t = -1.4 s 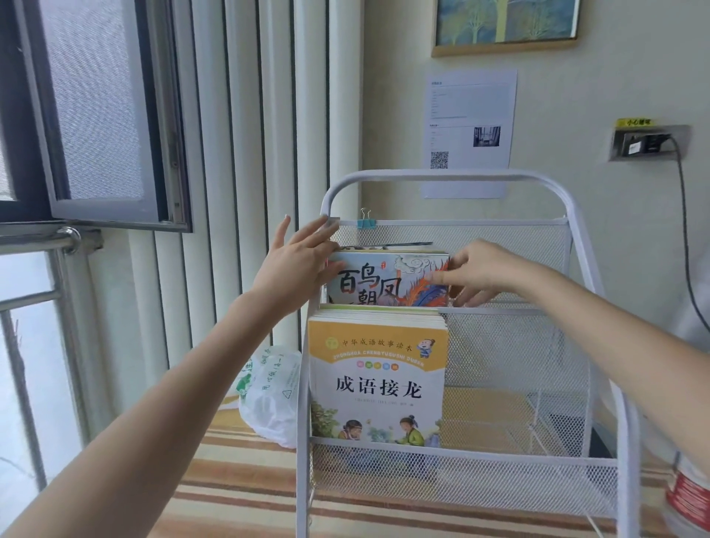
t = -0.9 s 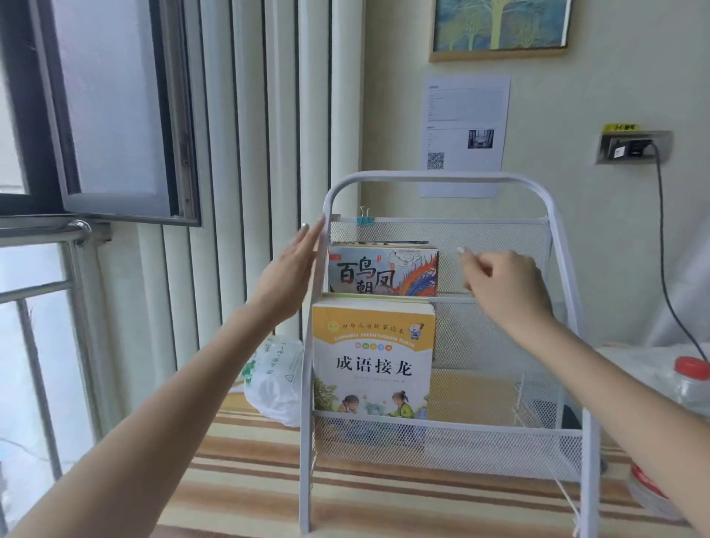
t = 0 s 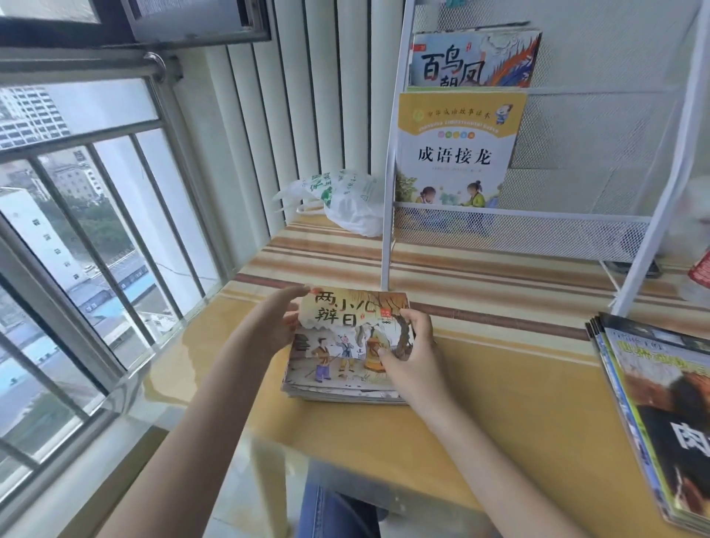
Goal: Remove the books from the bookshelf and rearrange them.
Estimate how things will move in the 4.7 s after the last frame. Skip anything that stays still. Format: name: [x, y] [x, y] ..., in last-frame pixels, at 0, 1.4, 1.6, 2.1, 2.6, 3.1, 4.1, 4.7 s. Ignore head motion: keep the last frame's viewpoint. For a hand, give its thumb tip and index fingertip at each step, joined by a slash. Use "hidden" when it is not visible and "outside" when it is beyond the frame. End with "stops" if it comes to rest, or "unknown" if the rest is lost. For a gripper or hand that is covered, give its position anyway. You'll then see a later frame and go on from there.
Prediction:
stack of ochre picture books: [348, 343] [447, 318] [450, 317] [606, 40] [622, 21] [592, 82] [590, 91] [613, 70]
stack of lion-cover animal encyclopedias: [666, 416] [666, 416] [666, 416] [666, 416] [666, 416] [666, 416] [666, 416] outside
left hand: [313, 288]/[312, 299] [441, 255]/[418, 274] [456, 264]/[437, 266] outside outside outside/[562, 0] [572, 28]/outside [659, 357]/[623, 345]
right hand: [383, 345]/[396, 309] [525, 257]/[519, 285] [533, 257]/[525, 282] outside outside outside/[624, 9] [636, 24]/outside outside

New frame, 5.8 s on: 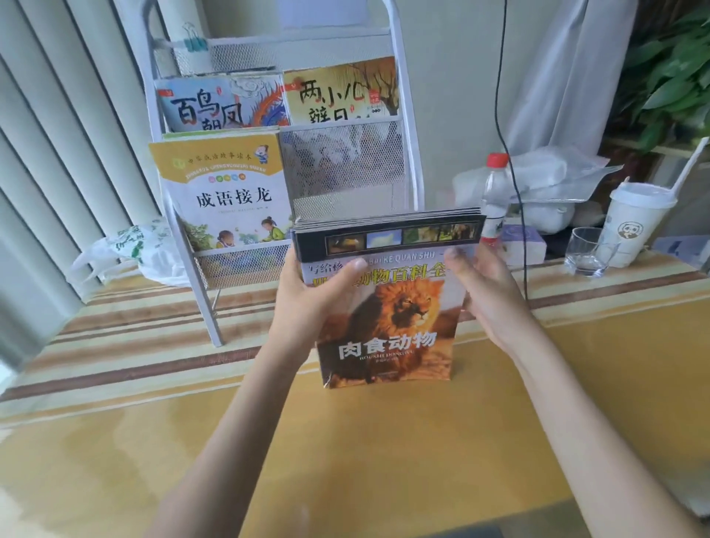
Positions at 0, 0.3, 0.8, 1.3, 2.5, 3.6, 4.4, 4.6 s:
white mesh book rack: [288, 161] [288, 161] [288, 161] [288, 161] [296, 164] [300, 189] [296, 197] [296, 197]
stack of blue phoenix picture books: [222, 105] [222, 105] [222, 105] [222, 105] [222, 105] [222, 105] [169, 113] [172, 112]
stack of lion-cover animal encyclopedias: [388, 302] [385, 299] [339, 46] [344, 157] [361, 211] stops
left hand: [375, 262]/[344, 241] [368, 262]/[352, 255] outside [317, 124]/[308, 88] [176, 174]/[141, 174] [191, 265]/[200, 270] [272, 85]/[275, 116] [283, 89]/[286, 114]
right hand: [444, 251]/[435, 235] [411, 253]/[415, 243] outside [359, 111]/[374, 73] [400, 201]/[407, 217] [446, 246]/[447, 281] [265, 63]/[286, 58] [270, 63]/[286, 60]

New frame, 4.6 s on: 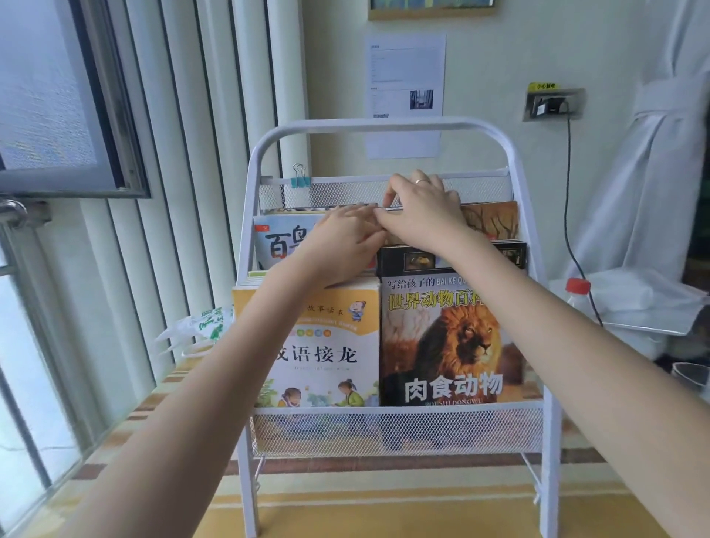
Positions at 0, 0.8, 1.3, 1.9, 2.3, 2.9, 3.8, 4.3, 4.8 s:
stack of blue phoenix picture books: [294, 238] [323, 242] [317, 244] [315, 245] [326, 246] [326, 246] [326, 246] [326, 246] [315, 246]
left hand: [391, 230]/[383, 242] [357, 198]/[358, 222] [269, 230]/[281, 199] [265, 208]/[282, 207] [328, 222]/[323, 241] [322, 263]/[309, 300] [287, 241]/[283, 198] [254, 237]/[260, 212] [249, 248]/[282, 215]
right hand: [378, 205]/[389, 202] [388, 193]/[388, 203] [375, 201]/[356, 201] [376, 197]/[367, 208] [366, 244]/[375, 247] [353, 299]/[373, 262] [381, 219]/[388, 206] [361, 197]/[354, 191] [320, 214]/[311, 205]

